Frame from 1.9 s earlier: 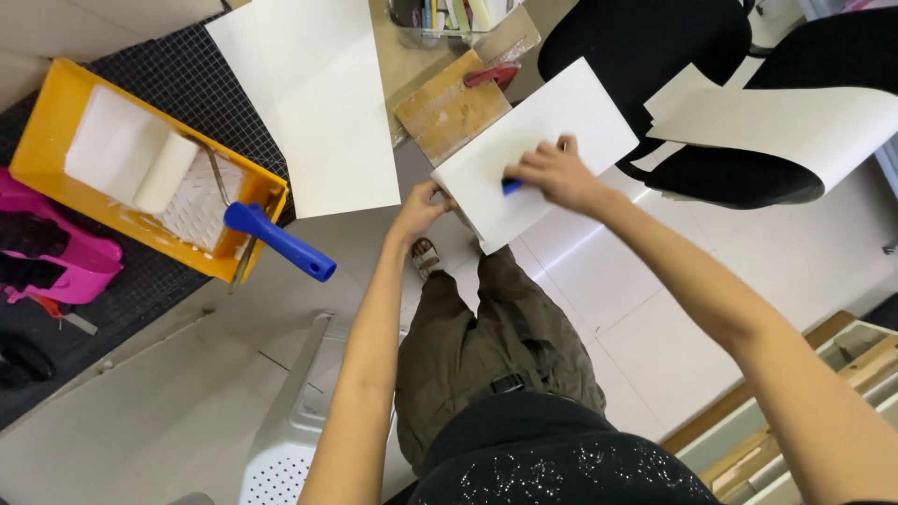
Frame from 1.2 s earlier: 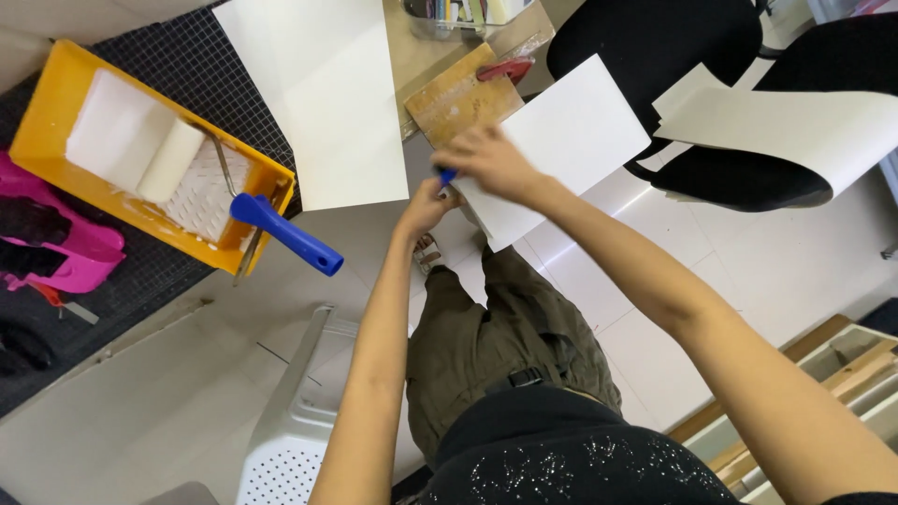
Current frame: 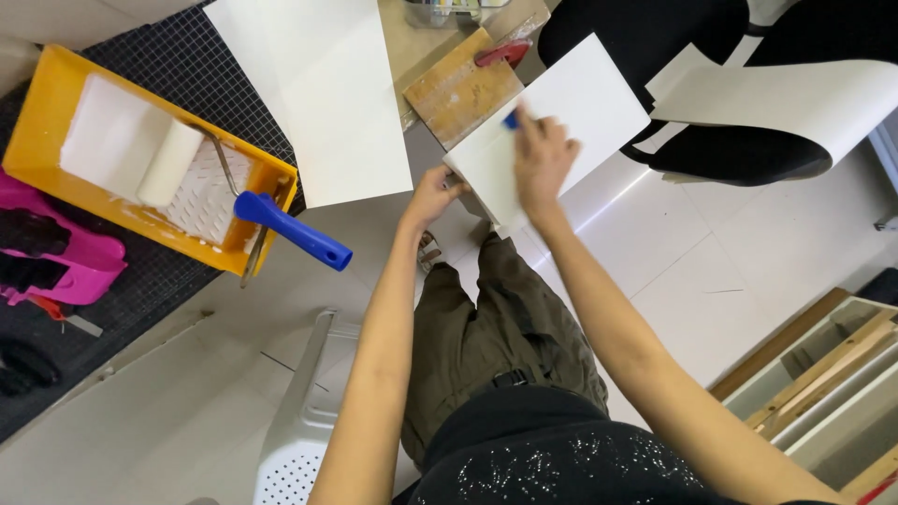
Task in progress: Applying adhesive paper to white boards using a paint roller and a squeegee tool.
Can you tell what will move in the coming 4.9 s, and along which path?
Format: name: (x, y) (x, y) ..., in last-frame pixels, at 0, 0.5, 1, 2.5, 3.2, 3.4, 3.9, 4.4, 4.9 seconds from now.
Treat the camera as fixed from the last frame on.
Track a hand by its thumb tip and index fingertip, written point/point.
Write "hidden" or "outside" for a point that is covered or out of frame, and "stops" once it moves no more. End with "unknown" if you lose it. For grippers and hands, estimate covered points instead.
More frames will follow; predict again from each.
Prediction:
blue squeegee: (514, 121) (500, 130) (505, 186) (584, 100) (598, 74) (497, 178) (582, 155) (582, 110) (491, 132)
white paper-covered board box: (547, 133) (547, 131) (550, 128) (546, 128) (544, 128) (548, 120) (546, 129) (501, 162) (491, 173)
left hand: (475, 185)/(473, 170) (478, 184)/(475, 169) (475, 179)/(475, 167) (480, 178)/(472, 156) (476, 179)/(470, 167) (477, 179)/(470, 164) (472, 178)/(467, 162) (428, 212)/(420, 210) (414, 224)/(410, 211)
right hand: (510, 139)/(502, 117) (499, 143)/(497, 118) (524, 174)/(515, 179) (569, 126)/(576, 108) (583, 113)/(583, 74) (518, 183)/(509, 164) (581, 159)/(610, 144) (567, 129)/(582, 106) (493, 148)/(490, 126)

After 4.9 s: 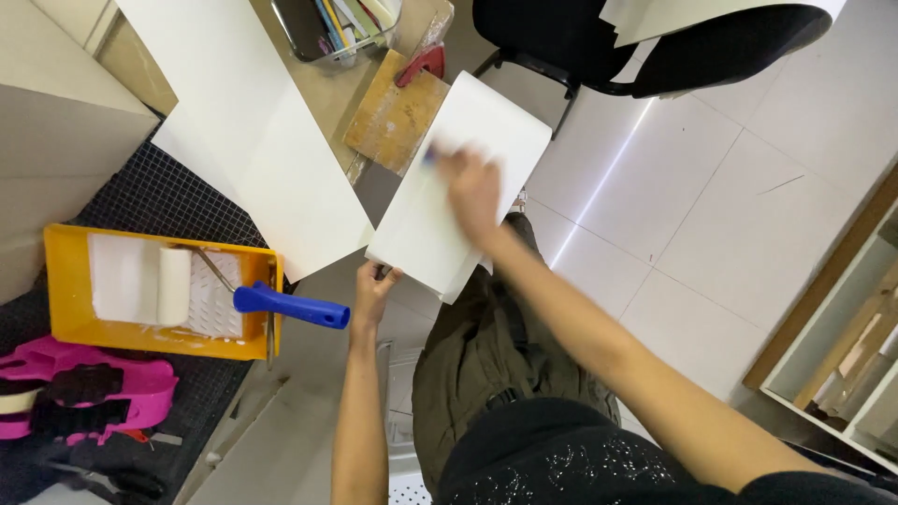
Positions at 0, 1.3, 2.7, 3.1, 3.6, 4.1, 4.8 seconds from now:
blue squeegee: (434, 154) (485, 179) (498, 116) (453, 99) (413, 195) (420, 193) (445, 176)
left hand: (401, 263)/(397, 250) (399, 264)/(398, 254) (477, 148)/(473, 102) (487, 158)/(463, 132) (519, 182)/(508, 164) (435, 217)/(396, 207) (431, 195)/(408, 192)
right hand: (442, 168)/(430, 150) (503, 178)/(499, 155) (504, 113)/(492, 114) (462, 90)/(439, 94) (416, 201)/(391, 192) (435, 187)/(420, 170) (464, 171)/(447, 156)

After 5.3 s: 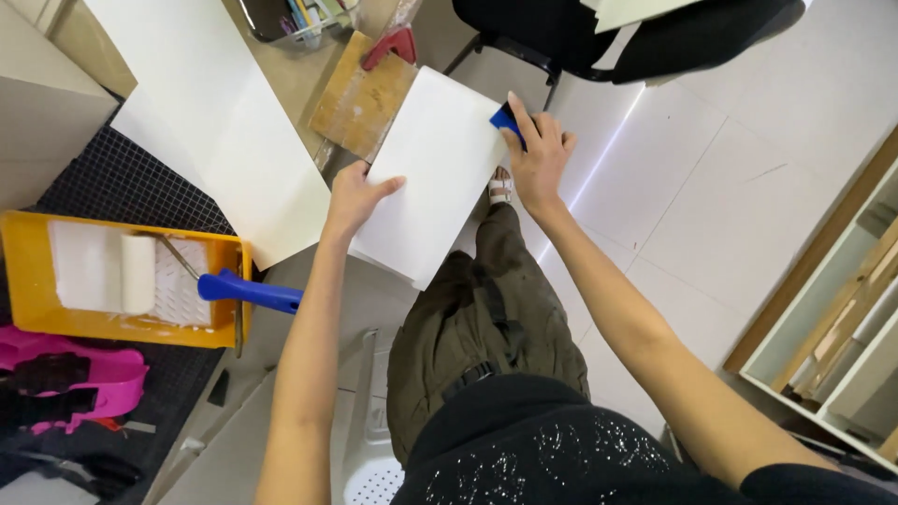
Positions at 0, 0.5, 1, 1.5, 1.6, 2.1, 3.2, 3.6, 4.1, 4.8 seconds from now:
blue squeegee: (507, 121) (474, 178) (534, 154) (539, 168) (540, 171) (544, 182) (499, 121) (483, 99) (509, 115) (512, 109)
white paper-covered board box: (432, 175) (435, 175) (438, 174) (437, 178) (441, 172) (438, 158) (421, 187) (420, 183) stops
left hand: (403, 184)/(381, 180) (401, 183)/(378, 177) (401, 181)/(359, 169) (444, 187)/(409, 161) (442, 186)/(417, 158) (493, 147)/(480, 112) (482, 153)/(436, 71) (486, 151)/(412, 63) (482, 148)/(405, 83) (480, 143)/(405, 99)
right hand: (502, 137)/(501, 109) (500, 134)/(514, 113) (529, 135)/(540, 134) (508, 117)/(498, 137) (512, 122)/(505, 141) (545, 143)/(549, 152) (496, 106)/(484, 108) (480, 103)/(471, 99) (501, 119)/(489, 98) (509, 121)/(489, 102)

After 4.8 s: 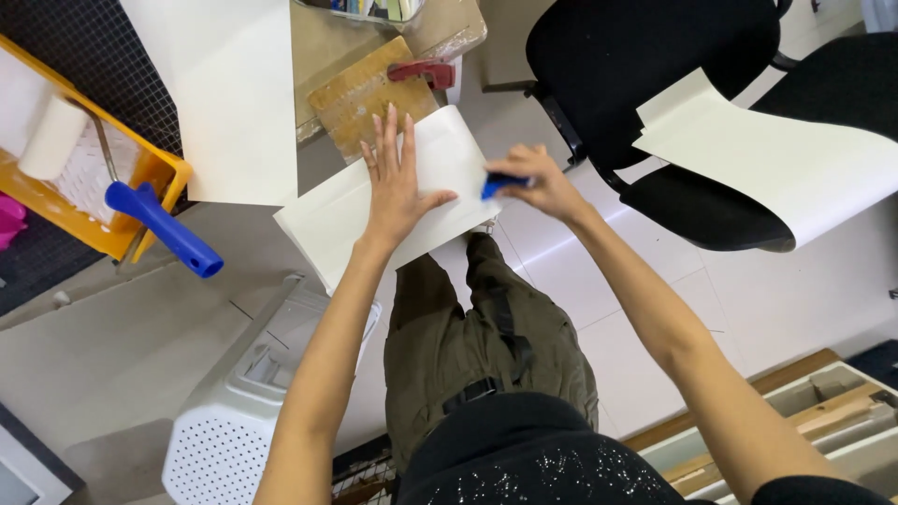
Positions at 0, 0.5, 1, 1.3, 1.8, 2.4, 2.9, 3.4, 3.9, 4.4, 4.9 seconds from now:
blue squeegee: (501, 184) (536, 196) (564, 205) (623, 197) (663, 171) (634, 178) (614, 214) (534, 247) (577, 226) (436, 212) (415, 174)
white paper-covered board box: (389, 199) (398, 210) (468, 186) (481, 157) (511, 155) (498, 164) (478, 169) (388, 214) (377, 227) (410, 204) (465, 171)
left hand: (458, 193)/(409, 116) (457, 187)/(432, 134) (378, 228)/(362, 196) (355, 220)/(348, 189) (374, 208)/(346, 177) (405, 203)/(364, 171) (497, 176)/(464, 137) (461, 173)/(435, 133) (490, 153)/(502, 125) (342, 249)/(334, 255) (363, 197)/(369, 197)
right hand: (493, 192)/(484, 165) (482, 201)/(472, 209) (530, 190)/(516, 172) (624, 160)/(599, 134) (654, 117)/(648, 119) (629, 120)/(610, 154) (595, 166)/(575, 173) (486, 220)/(473, 202) (576, 187)/(542, 209) (416, 213)/(430, 179) (403, 179)/(412, 132)

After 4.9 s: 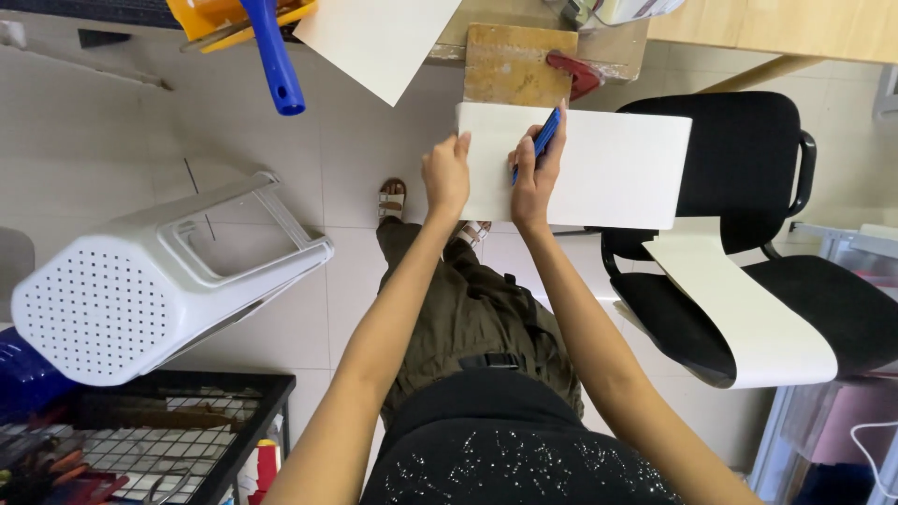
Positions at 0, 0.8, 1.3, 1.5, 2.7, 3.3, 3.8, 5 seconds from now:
blue squeegee: (542, 139) (541, 136) (465, 138) (461, 111) (453, 204) (452, 173) (557, 186) (505, 180)
left hand: (465, 132)/(461, 137) (460, 220)/(466, 231) (478, 205)/(447, 163) (478, 204)/(447, 163) (481, 215)/(450, 173) (478, 216)/(453, 177) (474, 213)/(446, 168) (466, 213)/(454, 162)
right hand: (531, 136)/(563, 104) (522, 138)/(551, 107) (471, 137)/(458, 119) (466, 109)/(453, 92) (457, 188)/(449, 175) (456, 174)/(451, 157) (550, 198)/(569, 186) (500, 192)/(518, 178)

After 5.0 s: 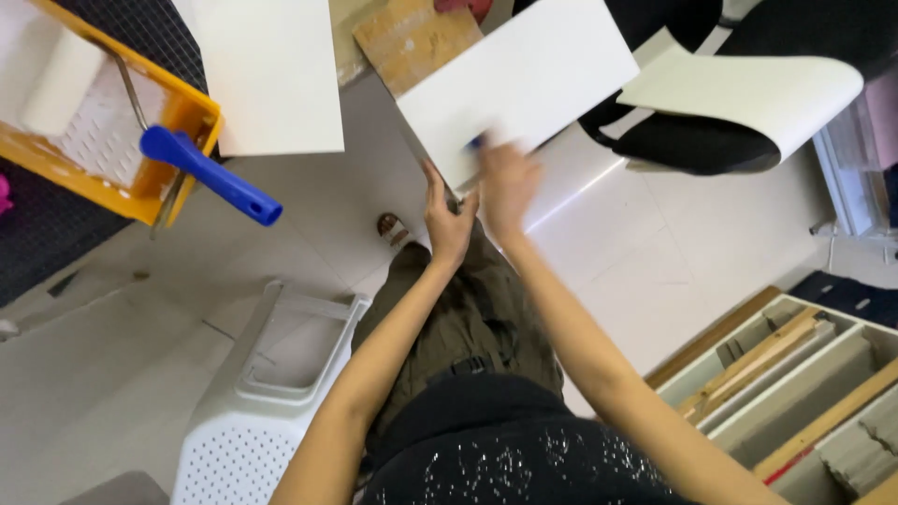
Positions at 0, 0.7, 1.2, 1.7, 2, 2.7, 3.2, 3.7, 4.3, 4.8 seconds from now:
blue squeegee: (478, 143) (458, 174) (415, 142) (399, 109) (407, 126) (509, 55) (443, 114) (484, 143) (547, 111) (425, 106)
left hand: (467, 194)/(427, 161) (412, 101)/(424, 118) (387, 87)/(417, 103) (370, 97)/(404, 107) (368, 99)/(397, 107) (379, 106)/(435, 92) (397, 94)/(431, 89) (431, 107)/(427, 96) (430, 108)/(416, 94) (387, 93)/(430, 85)
right hand: (482, 156)/(488, 133) (461, 152)/(450, 146) (425, 137)/(407, 134) (408, 114)/(391, 104) (418, 122)/(400, 113) (498, 72)/(508, 43) (457, 125)/(462, 94) (489, 145)/(503, 127) (534, 120)/(553, 113) (437, 109)/(440, 81)

